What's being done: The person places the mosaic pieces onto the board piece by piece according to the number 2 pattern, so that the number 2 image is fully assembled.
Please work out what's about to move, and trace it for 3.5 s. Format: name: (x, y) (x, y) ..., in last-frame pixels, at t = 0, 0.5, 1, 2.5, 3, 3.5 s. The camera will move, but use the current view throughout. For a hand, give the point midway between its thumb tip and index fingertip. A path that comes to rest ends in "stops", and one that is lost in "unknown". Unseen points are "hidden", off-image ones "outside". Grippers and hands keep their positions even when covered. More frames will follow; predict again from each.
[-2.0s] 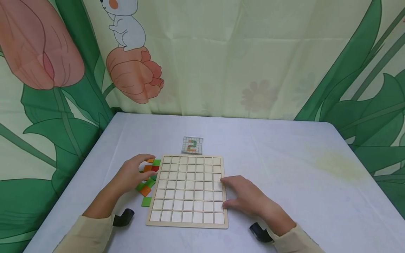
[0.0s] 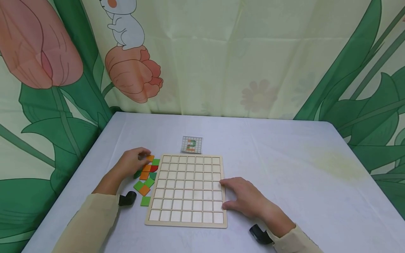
orange square tile: (151, 158) (149, 158) (156, 157) (176, 168) (179, 171) (181, 174)
left hand: (151, 158) (151, 158) (157, 157) (177, 169) (181, 172) (182, 175)

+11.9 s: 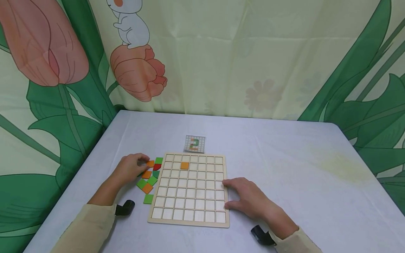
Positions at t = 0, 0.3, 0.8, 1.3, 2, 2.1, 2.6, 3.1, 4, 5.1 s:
orange square tile: (151, 164) (150, 163) (150, 161) (161, 158) (174, 160) (176, 161) (184, 163) (188, 165) (193, 166) (193, 166)
left hand: (150, 164) (150, 164) (151, 161) (160, 159) (174, 161) (176, 161) (185, 163) (190, 165) (195, 167) (195, 167)

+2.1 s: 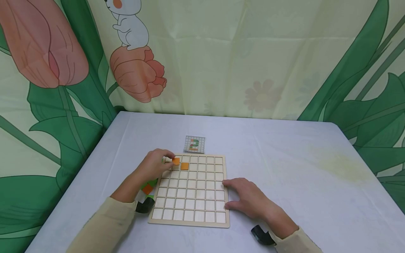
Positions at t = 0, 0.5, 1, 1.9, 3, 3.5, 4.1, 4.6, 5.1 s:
orange square tile: (176, 162) (184, 163) (188, 165) (193, 167) stops
left hand: (176, 162) (185, 164) (190, 166) (195, 167) (195, 168) (192, 166) (173, 161) (161, 162) (153, 163)

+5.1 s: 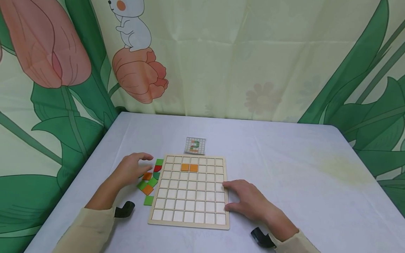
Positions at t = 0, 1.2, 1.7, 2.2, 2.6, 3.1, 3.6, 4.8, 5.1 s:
dark green quarter-circle tile: hidden (139, 170) (139, 171) (138, 169) (144, 166) (158, 165) (170, 165) (190, 166) (195, 166)
left hand: (154, 163) (144, 172) (142, 173) (142, 171) (148, 167) (163, 166) (175, 165) (196, 167) (201, 167)

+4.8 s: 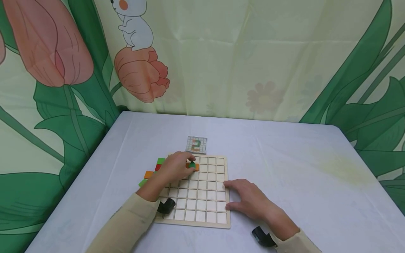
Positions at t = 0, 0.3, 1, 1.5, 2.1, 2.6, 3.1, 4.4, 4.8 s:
dark green quarter-circle tile: (191, 165) (197, 165) (201, 166) stops
left hand: (197, 166) (202, 166) (207, 167) (206, 167) (207, 167) (207, 169) (198, 165) (162, 160) (161, 159)

